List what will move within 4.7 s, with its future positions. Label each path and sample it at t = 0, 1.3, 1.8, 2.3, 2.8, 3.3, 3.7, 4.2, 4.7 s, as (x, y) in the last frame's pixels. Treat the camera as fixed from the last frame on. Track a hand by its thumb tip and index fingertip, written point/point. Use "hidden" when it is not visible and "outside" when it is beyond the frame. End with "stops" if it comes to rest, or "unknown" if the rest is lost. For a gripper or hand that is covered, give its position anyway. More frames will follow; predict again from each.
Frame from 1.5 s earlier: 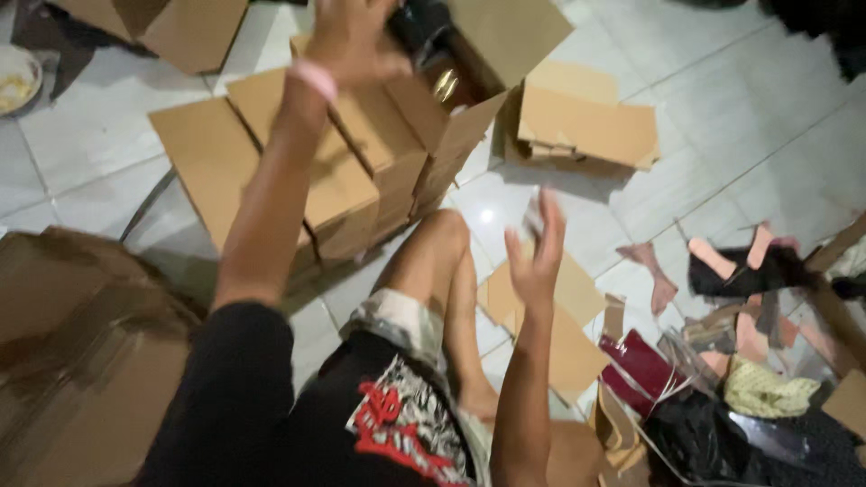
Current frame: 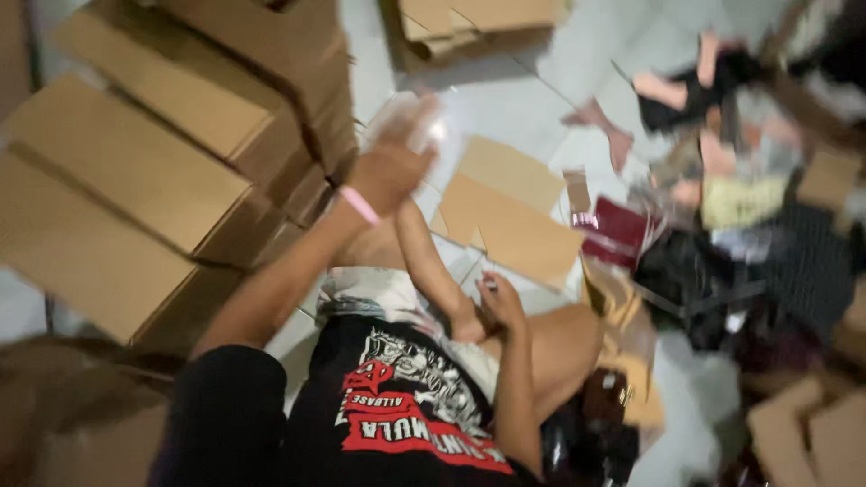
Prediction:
brown cardboard shoebox: (507, 221) (521, 234) (518, 236) (513, 227) (517, 235) (515, 227) (512, 235) (517, 246) (517, 246)
black and brown sandal with gold ornament: hidden (603, 482) (603, 482) (603, 482) (603, 482) (603, 482) (588, 480) (572, 479) (630, 423)
black and brown sandal with gold ornament: hidden (625, 400) (625, 400) (625, 400) (625, 400) (625, 400) (625, 400) (619, 419) (729, 457)
left hand: (422, 158)/(434, 129) (478, 217)/(488, 187) (477, 227)/(485, 218) (478, 218)/(494, 194) (486, 223)/(478, 206) (480, 170)/(479, 175) (467, 186)/(458, 165) (419, 200)/(417, 191) (523, 368)/(547, 338)
right hand: (476, 281)/(481, 272) (528, 238)/(541, 232) (547, 270)/(565, 255) (527, 261)/(535, 249) (537, 241)/(574, 226) (537, 279)/(569, 265) (588, 371)/(632, 378) (577, 463)/(631, 463) (590, 428)/(613, 432)

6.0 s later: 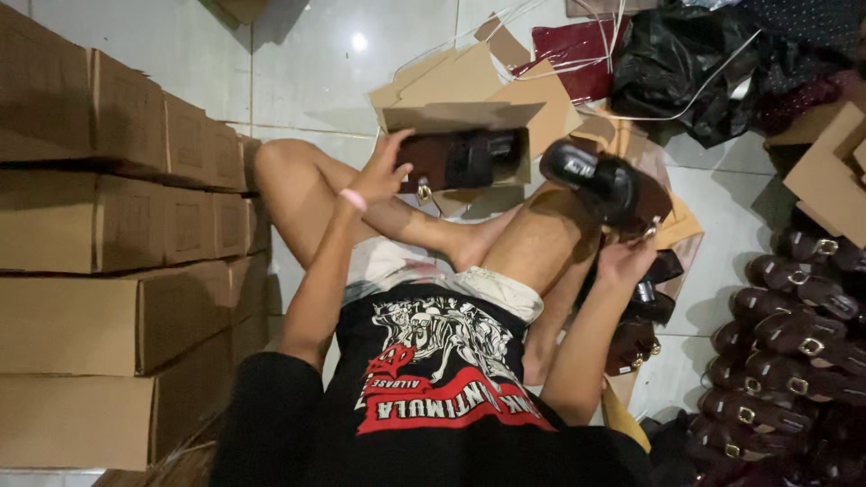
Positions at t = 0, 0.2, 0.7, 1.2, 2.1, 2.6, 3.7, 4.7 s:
brown cardboard shoebox: (460, 146) (460, 146) (460, 146) (451, 138) (72, 108) outside hidden hidden
brown cardboard shoebox: hidden hidden hidden hidden (423, 148) (423, 148) (492, 117) (466, 141)
black and brown sandal with gold ornament: (460, 160) (456, 157) (444, 152) (421, 154) hidden hidden hidden hidden
black and brown sandal with gold ornament: (606, 187) (587, 207) (525, 172) (456, 151) (77, 146) outside hidden hidden
left hand: (403, 169)/(406, 124) (402, 177)/(414, 155) (409, 151)/(418, 136) (401, 163)/(401, 142) (49, 273)/outside (127, 206)/outside (457, 199)/(481, 184) (418, 156)/(421, 150)
right hand: (657, 224)/(650, 209) (648, 234)/(638, 222) (601, 186)/(611, 171) (504, 161)/(512, 134) (324, 152)/(306, 89) (404, 139)/(395, 129) (484, 205)/(490, 182) (523, 151)/(533, 133)

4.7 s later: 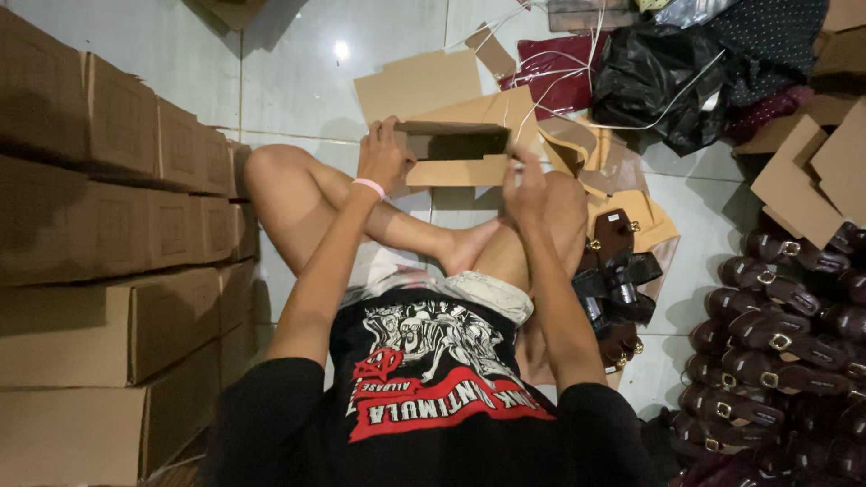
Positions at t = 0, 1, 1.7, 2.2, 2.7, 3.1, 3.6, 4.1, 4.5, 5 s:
brown cardboard shoebox: (453, 152) (454, 165) (419, 128) (417, 130) (433, 148) (451, 140) stops
black and brown sandal with gold ornament: (629, 295) (629, 295) (629, 295) (629, 295) (629, 295) (629, 295) (626, 301) (657, 308) (574, 195) (439, 206)
black and brown sandal with gold ornament: (617, 250) (617, 250) (617, 250) (617, 250) (617, 250) (617, 250) (611, 247) (645, 239) (720, 230) (532, 219)
left hand: (406, 165)/(409, 160) (416, 169)/(405, 155) (350, 71)/(355, 74) (337, 93)/(342, 90) (375, 147)/(353, 120) (452, 225)/(447, 214) (478, 263)/(488, 260) (480, 258)/(485, 254) (514, 214)/(494, 157) (388, 184)/(393, 174)
right hand: (508, 161)/(518, 144) (477, 174)/(505, 140) (470, 178)/(474, 155) (485, 146)/(493, 132) (758, 133)/(779, 130) (615, 326)/(651, 332) (594, 294)/(623, 280) (643, 292)/(674, 279) (583, 229)/(584, 235) (577, 212)/(569, 206)

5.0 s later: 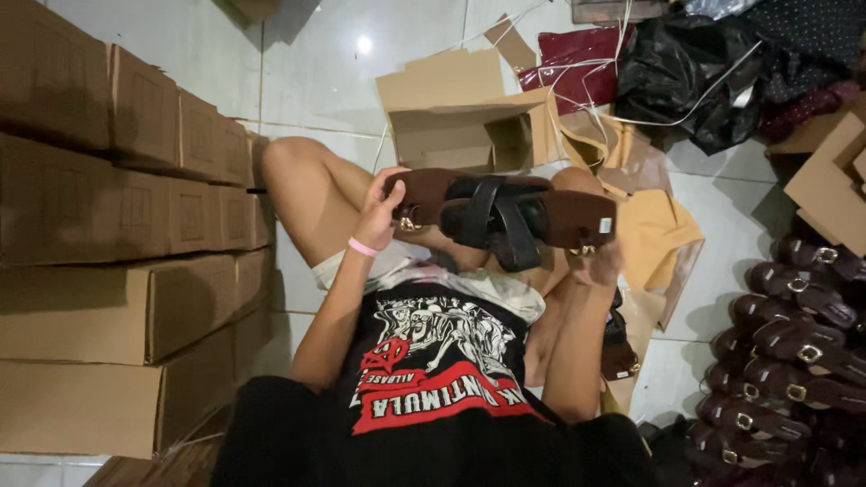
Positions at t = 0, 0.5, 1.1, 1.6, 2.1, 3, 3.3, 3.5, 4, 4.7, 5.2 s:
brown cardboard shoebox: (467, 135) (467, 135) (467, 135) (460, 131) (464, 132) (229, 217) (126, 277) (47, 324) stops
brown cardboard shoebox: (440, 81) (440, 81) (440, 81) (440, 81) (440, 81) (440, 81) (440, 81) (440, 81) (440, 81) (482, 106) (457, 131)
black and brown sandal with gold ornament: (453, 206) (471, 143) (477, 142) (431, 149) (431, 149) hidden hidden hidden hidden hidden hidden
black and brown sandal with gold ornament: (548, 221) (641, 224) (574, 196) (474, 140) (473, 143) (234, 248) (109, 295) (1, 336) stops
left hand: (403, 182)/(409, 172) (432, 169)/(424, 122) (426, 128)/(426, 118) (408, 160)/(413, 142) (404, 144)/(408, 145) (215, 318)/(109, 317) unknown
right hand: (595, 215)/(588, 208) (705, 264)/(693, 240) (639, 213)/(648, 201) (513, 134)/(517, 117) (509, 150)/(515, 121) (423, 253)/(416, 215) (307, 292)/(266, 262) (363, 257)/(341, 234) (439, 245)/(432, 224) (481, 203)/(485, 169) (465, 134)/(484, 130)

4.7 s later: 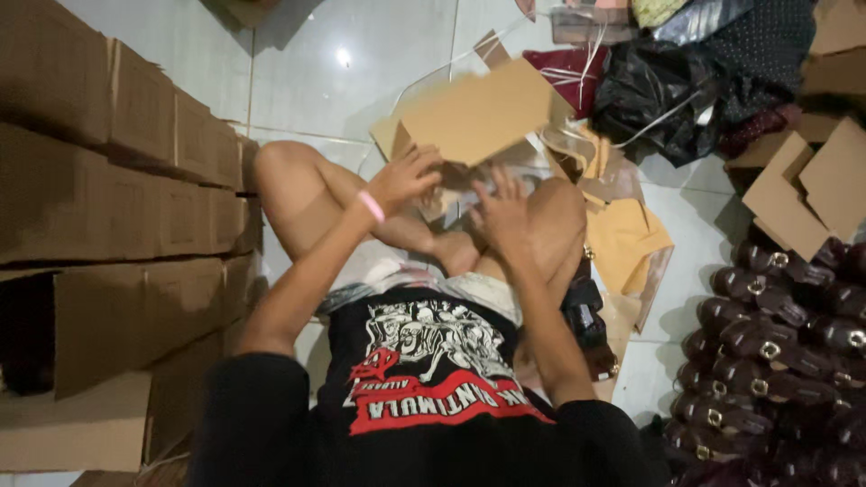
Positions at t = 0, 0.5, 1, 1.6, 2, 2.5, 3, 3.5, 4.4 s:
brown cardboard shoebox: (474, 119) (443, 146) (453, 160) (465, 167) (469, 162) (462, 159) (462, 168) stops
black and brown sandal with gold ornament: hidden hidden hidden hidden hidden hidden (570, 338) (577, 351) (553, 333)
black and brown sandal with gold ornament: hidden hidden hidden hidden hidden hidden (570, 288) (574, 288) (651, 316)
left hand: (430, 189)/(434, 174) (402, 150)/(388, 106) (421, 159)/(413, 149) (427, 173)/(426, 142) (430, 162)/(419, 136) (424, 115)/(416, 96) (371, 152)/(356, 137) (398, 208)/(389, 198) (498, 286)/(505, 265)
right hand: (473, 210)/(477, 178) (454, 145)/(473, 142) (512, 155)/(523, 138) (509, 162)/(509, 154) (492, 160)/(513, 127) (510, 205)/(512, 179) (563, 303)/(592, 292) (571, 321)/(596, 306) (599, 347)/(628, 322)

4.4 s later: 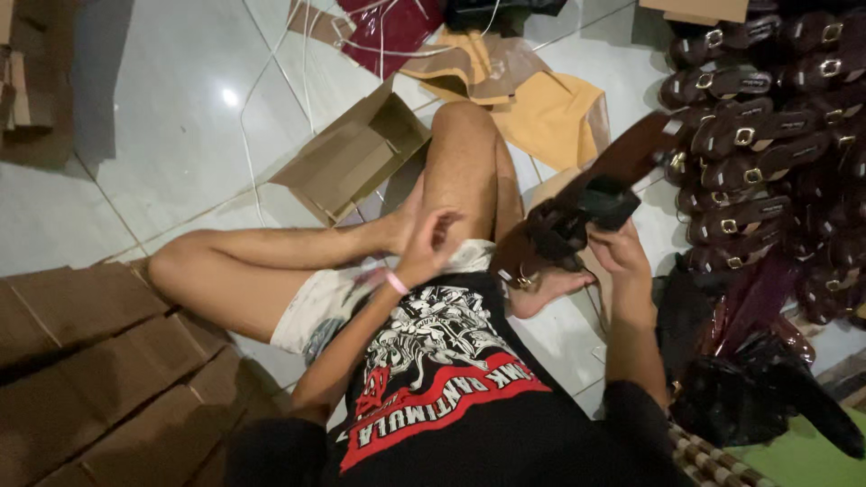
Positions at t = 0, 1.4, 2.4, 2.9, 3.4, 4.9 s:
brown cardboard shoebox: (355, 153) (355, 153) (330, 146) (207, 270) outside outside
black and brown sandal with gold ornament: (541, 241) (367, 145) hidden hidden hidden hidden
black and brown sandal with gold ornament: (620, 169) (497, 136) (341, 141) (240, 244) outside outside
left hand: (457, 237)/(453, 213) (326, 173)/(327, 165) (325, 184)/(282, 169) (268, 339)/(161, 424) outside outside
right hand: (588, 228)/(602, 187) (572, 129)/(560, 117) (381, 103)/(383, 87) (400, 197)/(387, 153) (265, 418)/(222, 432) outside

